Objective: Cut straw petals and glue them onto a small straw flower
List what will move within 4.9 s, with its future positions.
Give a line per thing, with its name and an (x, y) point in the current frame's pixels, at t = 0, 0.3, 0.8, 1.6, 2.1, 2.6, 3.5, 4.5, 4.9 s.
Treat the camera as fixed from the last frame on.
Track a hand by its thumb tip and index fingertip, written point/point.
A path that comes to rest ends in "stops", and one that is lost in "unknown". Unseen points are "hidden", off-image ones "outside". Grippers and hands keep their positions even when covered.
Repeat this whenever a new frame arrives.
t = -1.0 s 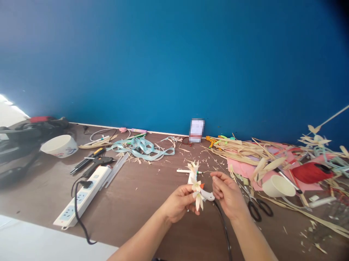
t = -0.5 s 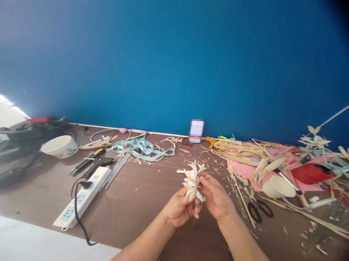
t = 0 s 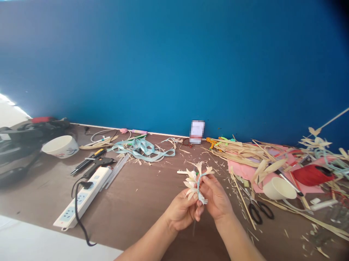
small straw flower sprig: (197, 181) (199, 181) (199, 181) (198, 177) (197, 177) (199, 179) (195, 177) (189, 171) (150, 144)
left hand: (198, 193)/(201, 199) (199, 194)/(200, 197) (198, 191)/(198, 195) (197, 187)/(198, 189) (198, 184)/(200, 187) (200, 187)/(202, 191) (197, 184)/(200, 185) (189, 178)/(192, 182) (153, 152)/(154, 153)
right hand: (203, 177)/(205, 177) (204, 177)/(206, 176) (203, 177)/(209, 178) (201, 174)/(205, 171) (202, 186)/(201, 182) (200, 187)/(198, 186) (198, 183)/(197, 185) (191, 181)/(188, 181) (200, 190)/(198, 191)

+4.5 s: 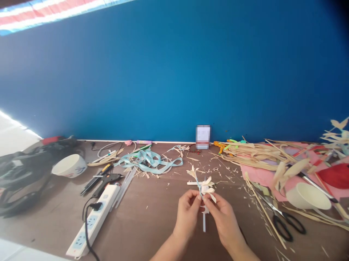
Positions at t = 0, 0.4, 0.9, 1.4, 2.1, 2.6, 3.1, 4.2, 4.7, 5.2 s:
small straw flower sprig: (200, 186) (155, 158) (157, 154) (161, 155) (164, 160) (164, 164) (168, 165) stops
left hand: (201, 193)/(204, 197) (159, 165)/(160, 165) (157, 158)/(159, 156) (159, 158)/(161, 157) (162, 166)/(164, 159) (153, 162)/(155, 159) (165, 177)/(165, 171) (245, 219)/(238, 215) (244, 216)/(239, 218) (241, 215)/(238, 216)
right hand: (203, 197)/(200, 197) (215, 207)/(213, 207) unknown

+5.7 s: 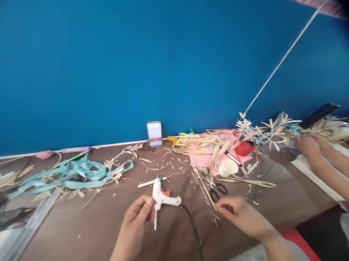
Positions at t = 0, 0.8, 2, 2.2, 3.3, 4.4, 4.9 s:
thin straw strip: (236, 180) (240, 179) (178, 209) (176, 210) (231, 190) (237, 191) (237, 191)
narrow dried husk piece: (261, 183) (261, 183) (261, 183) (261, 183) (261, 183) (202, 208) (183, 199)
left hand: (153, 198)/(154, 206) (156, 206)/(155, 213) (174, 192)/(173, 198) (173, 192)/(172, 198) (172, 199)/(172, 198) (197, 213)/(193, 204) (185, 201)/(184, 205)
right hand: (218, 209)/(219, 215) (227, 183)/(224, 183) (177, 197)/(180, 202) (174, 203)/(180, 207) (233, 189)/(230, 188) (198, 183)/(199, 179) (182, 190)/(183, 185)

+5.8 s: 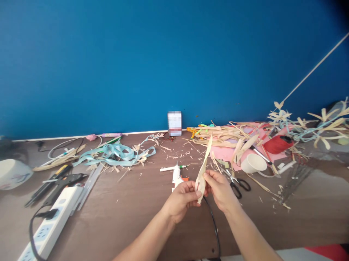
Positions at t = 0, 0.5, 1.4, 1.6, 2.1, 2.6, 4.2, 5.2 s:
narrow dried husk piece: (202, 178) (198, 178) (207, 187) (206, 187) (201, 192) (193, 193) (273, 159) (242, 151)
left hand: (204, 193)/(203, 191) (199, 185)/(200, 190) (205, 202)/(201, 208) (205, 201)/(202, 207) (201, 183)/(203, 189) (201, 187)/(204, 192) (187, 185)/(186, 191) (190, 188)/(188, 195)
right hand: (202, 172)/(202, 180) (199, 182)/(199, 188) (207, 168)/(209, 173) (209, 164)/(211, 172) (201, 171)/(201, 172) (197, 179)/(199, 185) (274, 155)/(273, 156) (237, 130)/(235, 128)

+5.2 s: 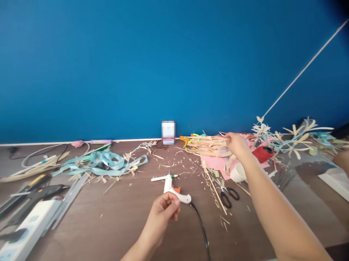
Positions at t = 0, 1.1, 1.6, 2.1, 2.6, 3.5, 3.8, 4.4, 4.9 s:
narrow dried husk piece: (231, 160) (169, 181) (164, 180) (139, 179) (149, 176) (146, 172) (147, 173) (160, 174) (155, 174)
wide pale corn husk: (234, 156) (234, 156) (226, 161) (190, 169) (173, 182) (167, 181) (166, 179) (172, 186) (173, 187)
left hand: (181, 199)/(179, 205) (174, 183)/(177, 189) (168, 184)/(168, 183) (138, 182)/(138, 173) (159, 185)/(156, 185) (160, 180)/(163, 187) (159, 180)/(162, 186) (168, 188)/(169, 190) (162, 188)/(164, 197)
right hand: (226, 140)/(224, 139) (200, 174)/(200, 177) (221, 146)/(220, 143) (195, 169)/(192, 169) (175, 181)/(177, 177) (177, 182)/(177, 171) (169, 195)/(171, 199) (173, 198)/(172, 195) (171, 196)/(169, 196)

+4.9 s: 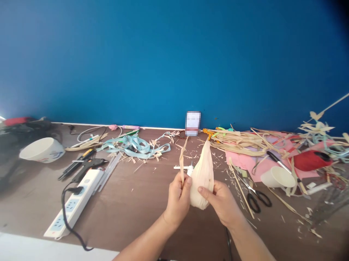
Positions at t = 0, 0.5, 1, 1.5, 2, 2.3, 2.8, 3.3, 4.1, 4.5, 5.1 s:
narrow dried husk piece: (182, 162) (176, 163) (176, 165) (176, 179) (176, 182) (179, 172) (197, 178) (198, 166) (205, 163) (209, 162) (212, 167)
wide pale corn husk: (202, 179) (201, 183) (203, 179) (202, 183) (201, 191) (204, 186) (212, 178) (215, 169) (201, 173) (201, 175) (201, 176)
left hand: (189, 178)/(190, 186) (185, 181)/(185, 188) (186, 183)/(186, 188) (188, 184)/(188, 195) (185, 185)/(183, 198) (189, 178)/(189, 188) (207, 189)/(204, 193) (201, 179)/(200, 179) (209, 184)/(203, 182) (210, 187)/(206, 187) (210, 192)/(202, 190)
right hand: (198, 187)/(194, 186) (200, 191)/(199, 194) (202, 199)/(197, 189) (198, 197)/(194, 193) (203, 204)/(198, 196) (209, 193)/(203, 190) (217, 182)/(212, 181) (211, 187)/(210, 187) (207, 191)/(209, 199) (209, 192)/(213, 202) (208, 194)/(214, 202)

